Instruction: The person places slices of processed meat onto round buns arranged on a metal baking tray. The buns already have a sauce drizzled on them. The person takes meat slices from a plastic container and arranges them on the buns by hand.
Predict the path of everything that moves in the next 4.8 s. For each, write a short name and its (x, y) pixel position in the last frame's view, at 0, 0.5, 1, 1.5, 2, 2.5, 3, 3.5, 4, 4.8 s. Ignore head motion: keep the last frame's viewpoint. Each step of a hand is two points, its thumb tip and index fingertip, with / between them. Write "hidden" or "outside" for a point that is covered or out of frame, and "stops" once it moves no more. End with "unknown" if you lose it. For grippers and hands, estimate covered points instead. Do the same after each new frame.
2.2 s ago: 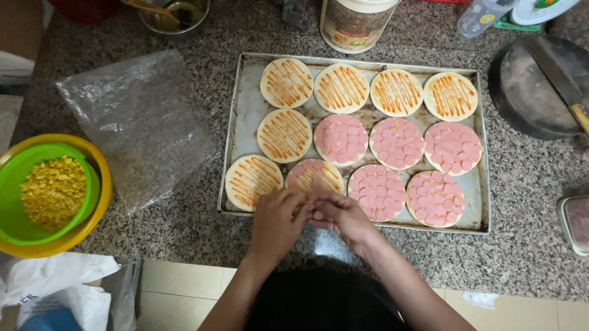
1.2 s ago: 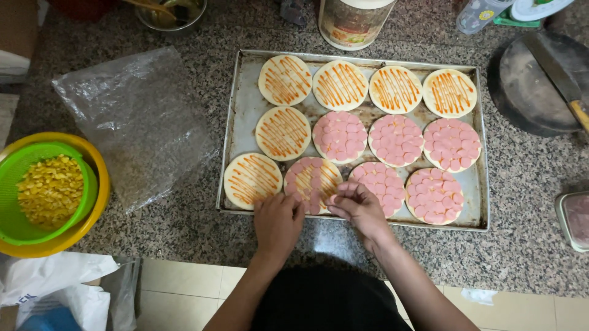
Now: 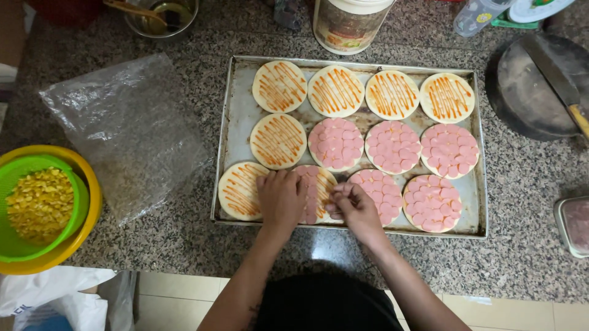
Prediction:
bunch of pink meat slices: hidden hidden hidden hidden hidden outside (586, 215) outside (575, 224) (505, 208)
left hand: (305, 182)/(297, 186) (304, 180)/(295, 186) (417, 223)/(423, 215) (543, 237)/(545, 222) (588, 247)/(584, 231) (568, 246)/(563, 232) (567, 247)/(557, 229) (566, 243)/(557, 227) outside (493, 214)/(492, 204)
right hand: (335, 196)/(332, 188) (336, 196)/(332, 189) (433, 166)/(414, 166) outside (588, 236)/(576, 215) outside/(585, 226) (579, 231)/(573, 226) outside (555, 220)/(550, 216) (495, 213)/(495, 206)

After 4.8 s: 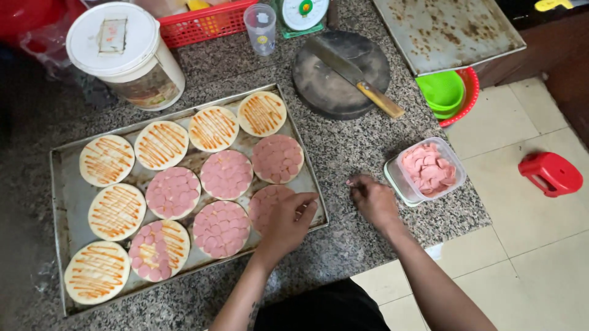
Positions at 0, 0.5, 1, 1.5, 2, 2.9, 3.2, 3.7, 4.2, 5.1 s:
bunch of pink meat slices: (354, 186) (294, 190) (203, 229) (174, 259) (201, 241) (193, 247) (176, 254) (187, 254) (198, 250) (187, 251)
left hand: (315, 204)/(317, 194) (281, 202)/(276, 187) (188, 230)/(190, 223) (161, 262)/(160, 259) (159, 249)/(162, 245) (154, 246)/(146, 254) (154, 254)/(156, 250) (132, 257)/(136, 253) (154, 264)/(157, 263) (156, 256)/(152, 260)
right hand: (349, 194)/(348, 187) (296, 189)/(291, 187) (209, 231)/(211, 224) (173, 262)/(172, 254) (194, 235)/(195, 238) (188, 245)/(190, 240) (181, 246)/(181, 246) (179, 256)/(179, 249) (191, 247)/(192, 242) (184, 252)/(184, 242)

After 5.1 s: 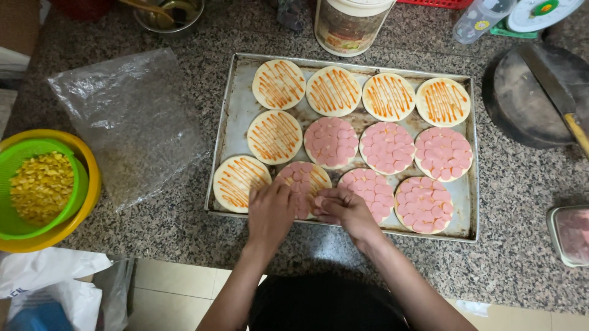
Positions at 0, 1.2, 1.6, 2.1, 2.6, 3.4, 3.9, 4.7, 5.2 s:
bunch of pink meat slices: (321, 202) (321, 199) (317, 196) (314, 196) (323, 203) (309, 205) (320, 201) stops
left hand: (296, 194)/(289, 196) (292, 179)/(285, 181) (288, 177)/(281, 182) (308, 191)/(306, 191) (297, 196)/(296, 195) (284, 189)/(280, 197) (285, 197)/(284, 194) (310, 194)/(308, 194) (316, 200)/(314, 198)
right hand: (322, 202)/(318, 193) (321, 204)/(315, 190) (320, 194)/(314, 189) (316, 197)/(314, 191) (324, 193)/(321, 190) (308, 204)/(304, 202) (319, 199)/(315, 197) (321, 193)/(316, 191) (321, 194)/(319, 188)

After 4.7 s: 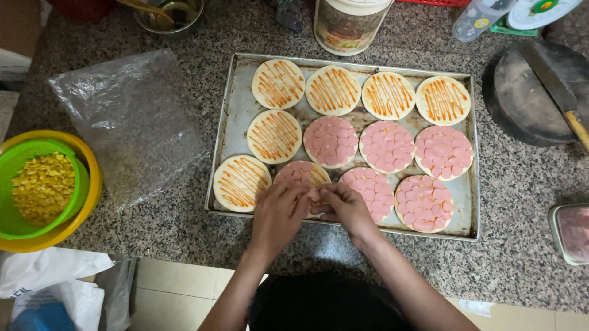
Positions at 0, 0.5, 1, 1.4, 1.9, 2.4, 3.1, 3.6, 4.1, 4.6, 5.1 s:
bunch of pink meat slices: (315, 197) (319, 197) (319, 199) (321, 197) (323, 195) (332, 196) (344, 196) (344, 194) (332, 192) hidden hidden
left hand: (310, 193)/(308, 192) (316, 199)/(314, 196) (312, 188)/(312, 191) (318, 187)/(319, 190) (321, 185)/(322, 193) (313, 175)/(309, 174) (315, 168)/(308, 172) (316, 166)/(309, 172) (333, 188)/(329, 191) (334, 175)/(329, 181) (324, 173)/(316, 183)
right hand: (321, 192)/(317, 190) (321, 193)/(319, 187) (321, 197)/(314, 189) (315, 200)/(314, 191) (322, 195)/(319, 194) (330, 194)/(326, 194) (343, 191)/(339, 195) (345, 189)/(338, 193) (331, 194)/(331, 185) (346, 190)/(341, 187) (347, 189)/(340, 189)

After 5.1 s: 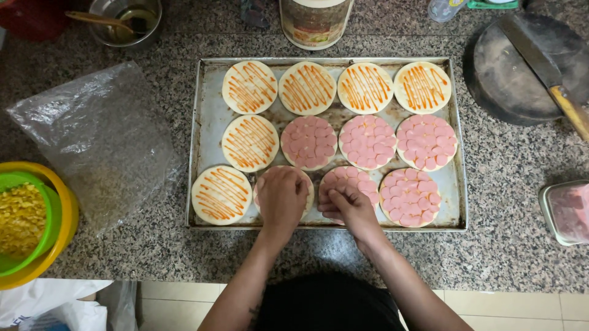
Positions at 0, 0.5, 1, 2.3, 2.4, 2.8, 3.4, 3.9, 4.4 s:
left hand: (306, 178)/(298, 189) (307, 178)/(296, 189) (306, 175)/(303, 183) (529, 228)/(522, 217) (536, 230)/(528, 223) (538, 229)/(526, 222) (532, 231)/(520, 222) (529, 229)/(521, 222) (535, 231)/(527, 224)
right hand: (330, 192)/(324, 192) (329, 191)/(323, 192) (343, 185)/(336, 186) (587, 204)/outside (587, 204)/outside (586, 203)/outside (571, 203)/(576, 187) outside outside

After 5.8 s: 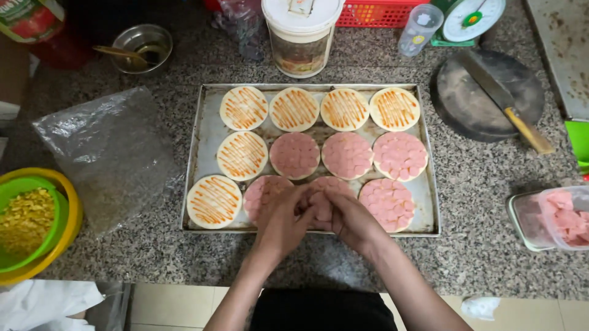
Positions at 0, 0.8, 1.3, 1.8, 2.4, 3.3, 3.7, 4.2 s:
handful of pink meat slices: (321, 207) (313, 209) (309, 212) (322, 207) (323, 205) (307, 211) (322, 208) (321, 211)
left hand: (316, 201)/(314, 189) (306, 197)/(306, 197) (300, 198)/(294, 207) (299, 200)/(292, 206) (288, 193)/(284, 206) (303, 203)/(300, 204) (276, 197)/(272, 199) (292, 208)/(284, 214)
right hand: (323, 187)/(311, 194) (315, 194)/(307, 195) (307, 201)/(303, 203) (320, 201)/(318, 201) (320, 205)/(320, 202) (307, 196)/(306, 205) (322, 194)/(318, 201) (319, 202)/(319, 205)

